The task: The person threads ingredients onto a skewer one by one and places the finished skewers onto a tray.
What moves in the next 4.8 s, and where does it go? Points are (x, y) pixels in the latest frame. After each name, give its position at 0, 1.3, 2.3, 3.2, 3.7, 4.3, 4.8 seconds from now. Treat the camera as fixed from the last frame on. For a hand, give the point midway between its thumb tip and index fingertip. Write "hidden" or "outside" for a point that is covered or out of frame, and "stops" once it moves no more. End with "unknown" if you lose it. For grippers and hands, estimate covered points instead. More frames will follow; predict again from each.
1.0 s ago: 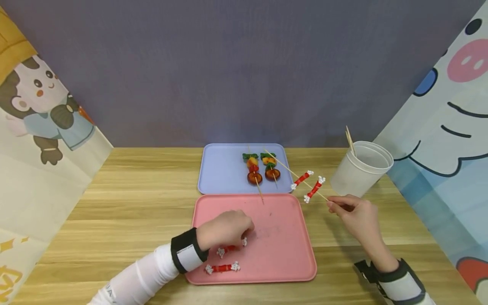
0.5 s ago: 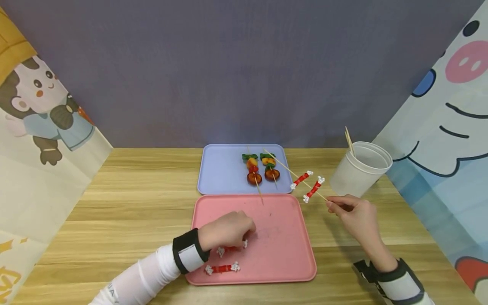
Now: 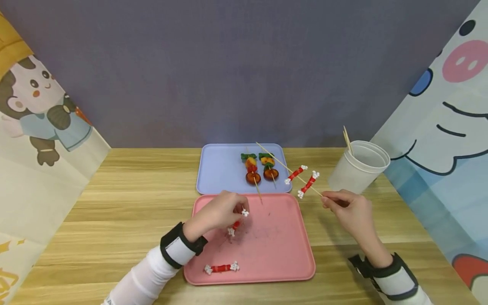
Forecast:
wooden skewer with red-and-white pieces: (291, 172) (269, 163) (262, 169) stops
red toy sausage with white ends: (238, 223) (225, 157) (220, 137) (222, 137) (225, 138) (229, 139) (245, 147)
left hand: (247, 217) (219, 155) (214, 141) (216, 142) (220, 143) (224, 146) (242, 155)
right hand: (326, 198) (310, 192) (307, 197) (307, 198) (305, 199) stops

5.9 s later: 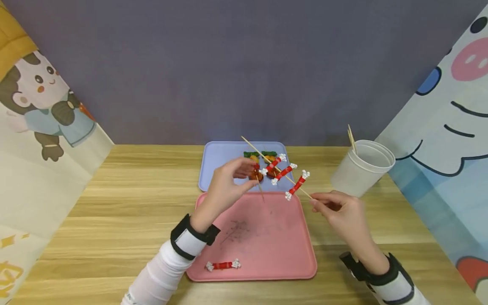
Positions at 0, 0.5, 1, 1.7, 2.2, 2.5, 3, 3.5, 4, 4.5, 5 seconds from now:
wooden skewer with red-and-white pieces: (278, 169) (297, 173) (304, 169) (305, 169) (299, 165) (295, 164) (287, 161) (275, 160) (264, 158) (261, 163) (261, 164)
red toy sausage with white ends: (273, 164) (292, 167) (299, 164) (300, 163) (294, 160) (289, 159) (282, 156) (271, 155) (262, 156) (257, 160) (257, 161)
red toy sausage with white ends: (223, 265) (223, 265) (223, 265) (223, 265) (227, 208) (223, 185) (222, 161) (217, 142) (216, 131) stops
left hand: (259, 175) (237, 232) (219, 269) (217, 264) (223, 213) (220, 191) (217, 167) (214, 146) (212, 136) stops
right hand: (314, 200) (332, 201) (338, 198) (338, 197) (335, 193) (331, 193) (326, 192) (318, 191) (309, 190) (305, 193) (305, 194)

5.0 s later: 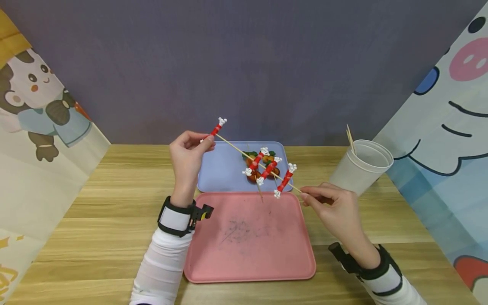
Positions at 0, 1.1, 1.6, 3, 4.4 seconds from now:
wooden skewer with red-and-white pieces: (260, 164) (261, 165) (261, 164) (248, 156) (230, 169)
red toy sausage with white ends: (256, 161) (257, 162) (257, 160) (245, 150) (230, 165)
red toy sausage with white ends: (215, 131) (223, 134) (237, 141) (241, 139) (230, 157)
left hand: (211, 136) (220, 140) (234, 147) (208, 149) (181, 156)
right hand: (304, 194) (303, 196) (302, 197) (260, 193) (232, 196)

